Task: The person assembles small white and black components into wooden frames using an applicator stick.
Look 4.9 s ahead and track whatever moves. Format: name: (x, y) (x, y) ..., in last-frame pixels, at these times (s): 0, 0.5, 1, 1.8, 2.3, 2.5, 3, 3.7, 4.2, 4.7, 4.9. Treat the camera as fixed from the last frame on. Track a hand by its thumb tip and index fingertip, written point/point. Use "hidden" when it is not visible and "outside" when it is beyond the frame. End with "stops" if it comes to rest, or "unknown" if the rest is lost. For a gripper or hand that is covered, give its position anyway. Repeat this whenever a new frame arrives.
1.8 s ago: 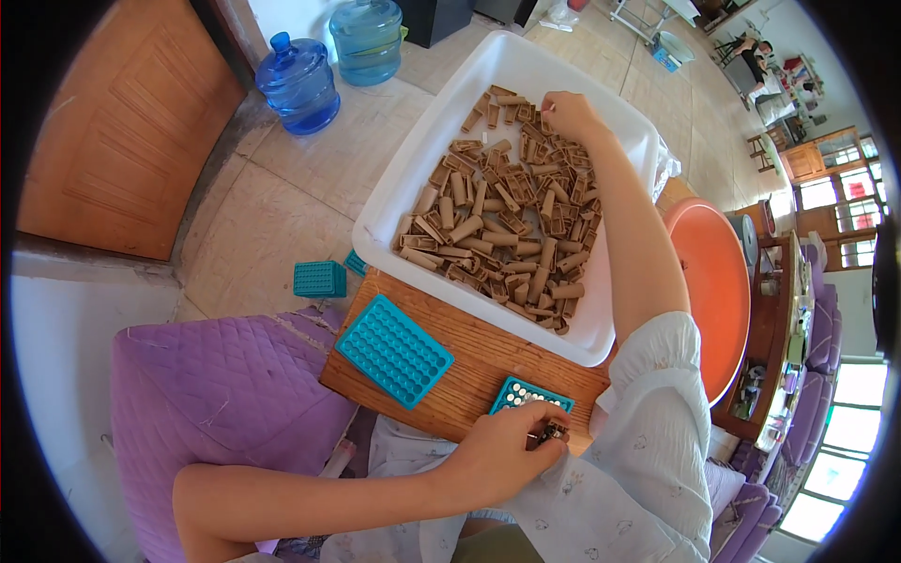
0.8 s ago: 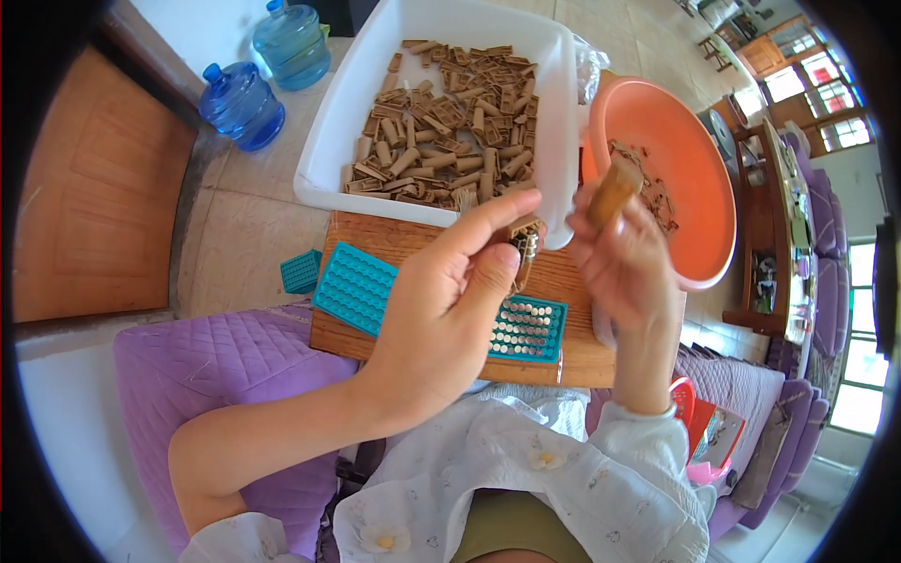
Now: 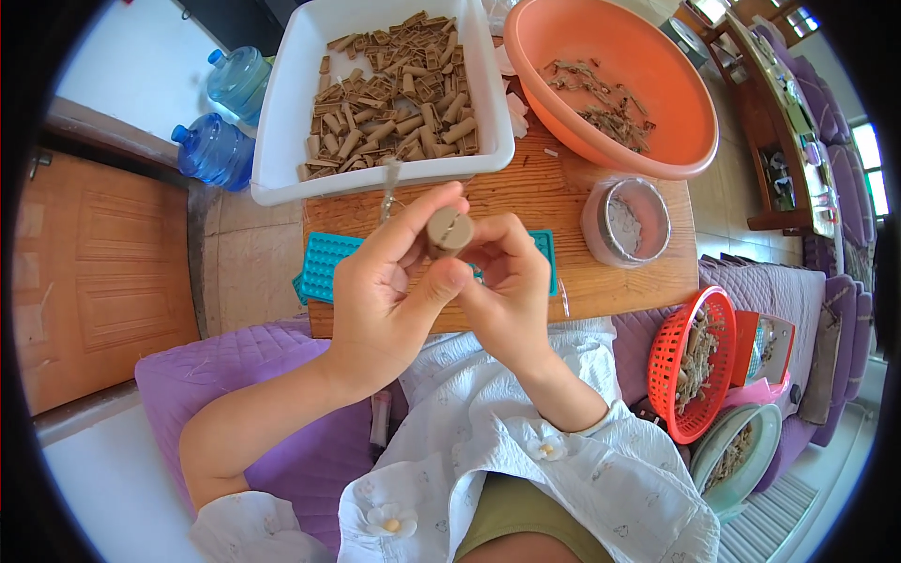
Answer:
tan half-shell with LED circuit and batteries: (442, 228) (438, 244) (437, 243) (459, 252) (462, 254) (461, 256) (459, 258) (459, 277) (456, 278) (491, 291) (483, 282)
tan half-shell cover: (459, 235) (439, 255) (448, 241) (471, 253) (474, 255) (472, 257) (470, 262) (467, 278) (462, 281) (494, 302) (487, 291)
small white plastic tab: hidden hidden hidden (625, 206) (637, 212) (636, 210) (655, 206) (483, 257) (470, 261) (487, 290) (494, 304)
left hand: (459, 254)/(454, 194) (463, 269)/(453, 227) (441, 240)/(461, 242) (475, 277)/(474, 242) (476, 278)/(472, 242) (478, 276)/(471, 248) (470, 256)/(469, 231) (450, 246)/(478, 262) (454, 257)/(477, 265) (489, 300)/(501, 266) (490, 308)/(469, 270)
right hand: (433, 265)/(450, 232) (393, 279)/(396, 272) (613, 215)/(613, 203) (634, 215)/(632, 202) (643, 217)/(642, 205) (645, 215)/(645, 206) (651, 206)/(644, 200) (497, 257)/(510, 220) (483, 259)/(487, 240) (484, 314)/(478, 258) (489, 307)/(488, 264)

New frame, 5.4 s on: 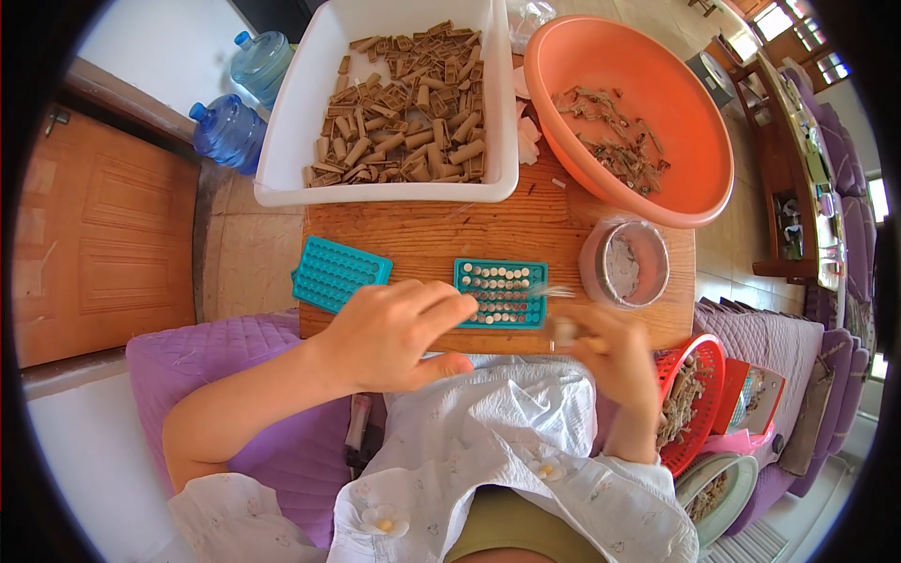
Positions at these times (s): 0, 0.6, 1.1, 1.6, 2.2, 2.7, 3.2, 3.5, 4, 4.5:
tan half-shell housing: hidden hidden hidden (460, 189) (384, 295) (395, 306) (396, 296) (438, 290) (439, 302) (427, 275)
small circuit board with LED wire bundle: hidden hidden hidden (693, 108) (469, 291) (452, 300) (476, 303) (469, 304) (473, 310) (428, 284)
left hand: (466, 353)/(460, 316) (430, 109)/(442, 104) (442, 98)/(446, 93) (479, 200)/(483, 196) (445, 303)/(424, 271) (439, 307)/(439, 271) (405, 299)/(433, 260) (443, 310)/(447, 259) (451, 346)/(446, 274) (439, 307)/(445, 250)
right hand: (573, 350)/(570, 321) (719, 289)/(723, 262) (638, 154)/(642, 140) (705, 120)/(694, 83) (466, 319)/(477, 274) (466, 318)/(465, 277) (469, 322)/(485, 297) (469, 322)/(487, 305) (460, 331)/(481, 321) (449, 320)/(450, 308)

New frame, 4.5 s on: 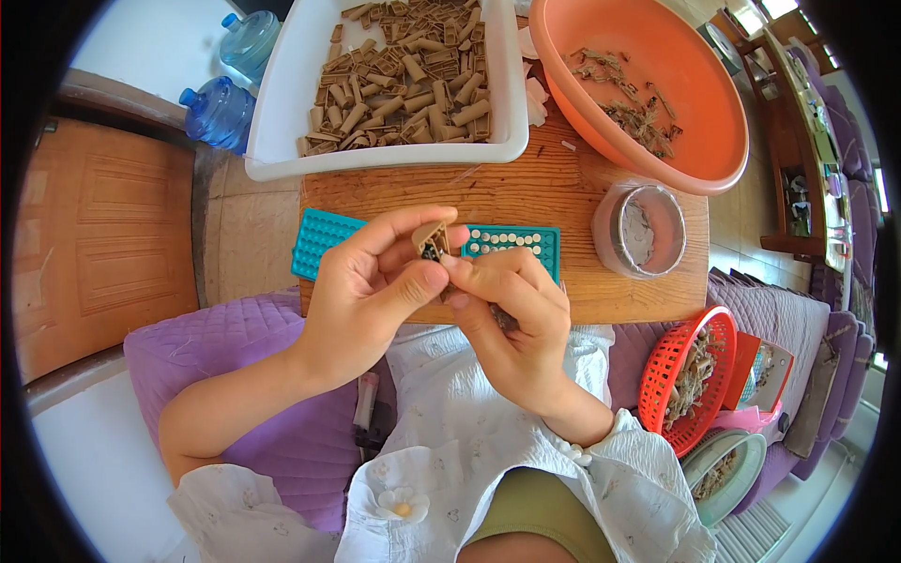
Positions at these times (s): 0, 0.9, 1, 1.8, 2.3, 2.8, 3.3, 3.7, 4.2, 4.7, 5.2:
tan half-shell housing: (431, 242) (418, 234) (426, 242) (440, 267) (450, 278) (451, 283) (456, 292) (466, 300) (457, 301) (460, 310) (466, 315)
small circuit board with LED wire bundle: (432, 252) (418, 229) (427, 239) (441, 264) (449, 268) (448, 277) (455, 291) (465, 299) (457, 298) (460, 304) (468, 306)
silver button battery: hidden hidden hidden hidden hidden (459, 279) (456, 301) hidden hidden hidden hidden
silver button battery: hidden hidden hidden hidden hidden hidden hidden (496, 304) (458, 306) hidden hidden
left hand: (446, 277)/(450, 214) (406, 219)/(422, 185) (420, 238)/(435, 200) (439, 255)/(451, 227) (455, 271)/(463, 240) (457, 289)/(466, 258) (456, 303)/(471, 280) (465, 311)/(477, 282) (455, 305)/(472, 291) (458, 310)/(476, 300) (466, 313)/(480, 298)
right hand: (457, 292)/(459, 278) (447, 279)/(458, 201) (443, 278)/(455, 214) (485, 264)/(484, 245) (551, 242)/(548, 234) (467, 290)/(466, 280) (549, 258)/(547, 245) (497, 303)/(503, 296) (531, 279)/(529, 260) (545, 274)/(545, 263) (546, 266)/(548, 257)

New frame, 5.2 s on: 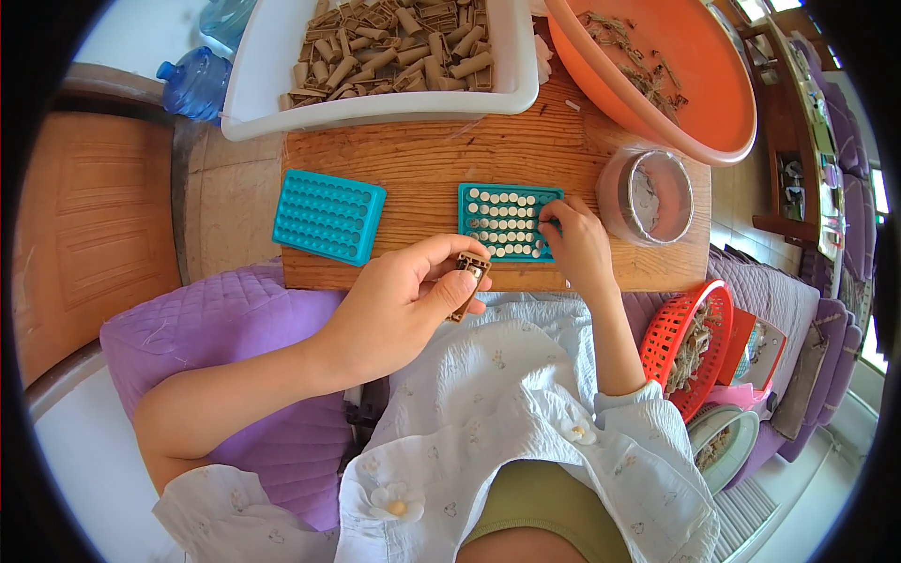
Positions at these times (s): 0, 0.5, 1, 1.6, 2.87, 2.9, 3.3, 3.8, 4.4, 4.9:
tan half-shell housing: (469, 281) (468, 273) (462, 265) (492, 336) (433, 184) (433, 181) (437, 184) (454, 228) (391, 182) (449, 246)
small circuit board with LED wire bundle: (472, 270) (467, 270) (462, 265) (492, 336) (433, 184) (431, 179) (449, 191) (404, 184) stops
tan half-shell cover: hidden hidden hidden hidden (474, 166) (469, 179) (467, 190) (453, 247) (403, 186) (460, 242)
left hand: (470, 278)/(484, 262) (473, 287)/(482, 256) (464, 281)/(463, 248) (486, 352)/(502, 332) (426, 186)/(445, 151) (425, 184)/(442, 148) (442, 209)/(446, 154) (477, 263)/(459, 205) (418, 205)/(425, 168) (464, 270)/(472, 220)
right hand: (546, 229)/(548, 220) (485, 272)/(501, 266) (468, 275)/(486, 266) (501, 316)/(454, 261) (493, 177)/(488, 143) (487, 197)/(482, 161) (456, 231)/(463, 190) (405, 259)/(409, 234) (624, 207)/(621, 185) (634, 187)/(636, 180)

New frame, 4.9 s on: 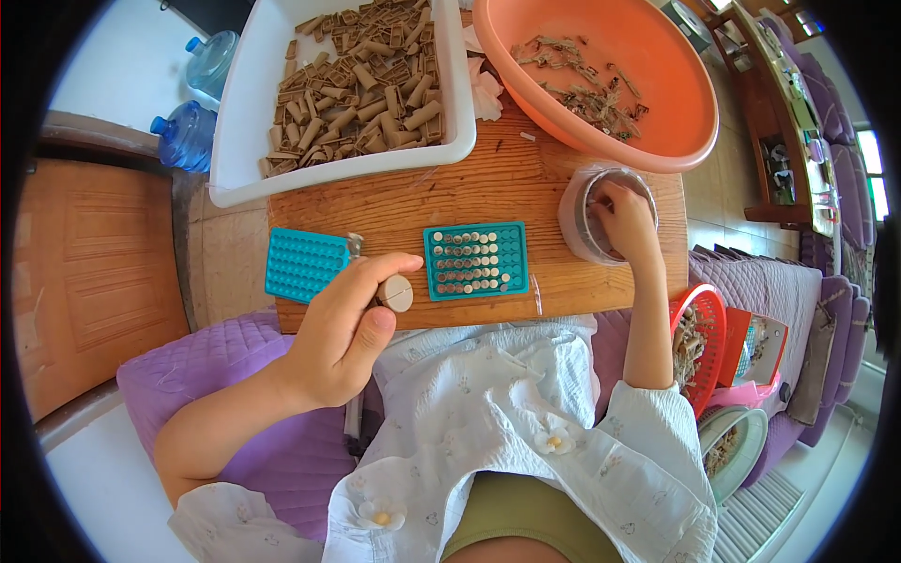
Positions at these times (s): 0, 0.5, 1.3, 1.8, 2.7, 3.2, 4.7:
small circuit board with LED wire bundle: (355, 245) (404, 364) (401, 370) (394, 357) hidden hidden hidden
tan half-shell cover: (401, 291) (406, 294) (409, 312) (404, 298) hidden hidden hidden
small white plastic tab: hidden (494, 245) (408, 284) (411, 278) hidden hidden hidden
left hand: (405, 315)/(412, 270) (375, 268)/(417, 266) (392, 277)/(418, 290) (392, 267)/(417, 276) (414, 66)/(427, 62) (399, 83)/(414, 76) (389, 306)/(409, 283)
right hand: (599, 206)/(601, 200) (515, 246)/(515, 240) (422, 282)/(421, 277) (425, 282)/(422, 273) (707, 301)/(709, 282) (603, 123)/(597, 111) (693, 54)/(684, 41)

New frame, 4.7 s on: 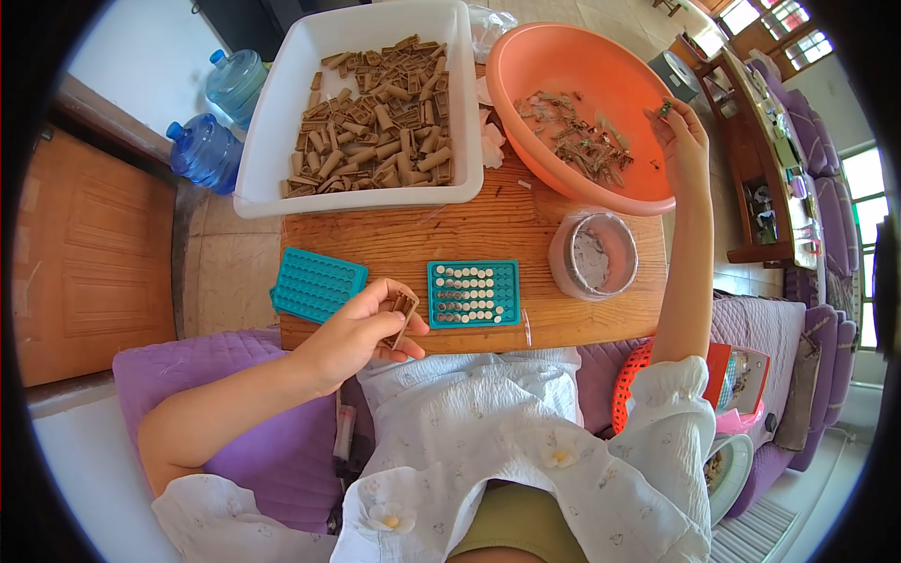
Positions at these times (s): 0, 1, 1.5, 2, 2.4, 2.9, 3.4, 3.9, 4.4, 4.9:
tan half-shell housing: (398, 318) (402, 303) (398, 287) (397, 293) (393, 285) (388, 271) (400, 291) (413, 302) (413, 313) (422, 317)
small circuit board with LED wire bundle: (662, 111) (423, 316) (401, 297) (398, 292) (397, 285) (389, 268) (404, 290) (412, 301) (412, 306) (419, 318)
left hand: (400, 322)/(418, 303) (416, 333)/(414, 293) (406, 310)/(414, 266) (395, 289)/(415, 274) (386, 286)/(405, 257) (371, 259)/(387, 228) (394, 290)/(409, 260) (416, 313)/(423, 279) (416, 313)/(422, 286) (423, 335)/(426, 297)
right hand: (671, 107)/(663, 96) (433, 322)/(441, 311) (421, 328)/(418, 307) (419, 317)/(413, 301) (424, 311)/(441, 276) (408, 311)/(421, 253) (409, 318)/(422, 255) (437, 314)/(443, 293) (508, 312)/(506, 303) (442, 324)/(449, 315)

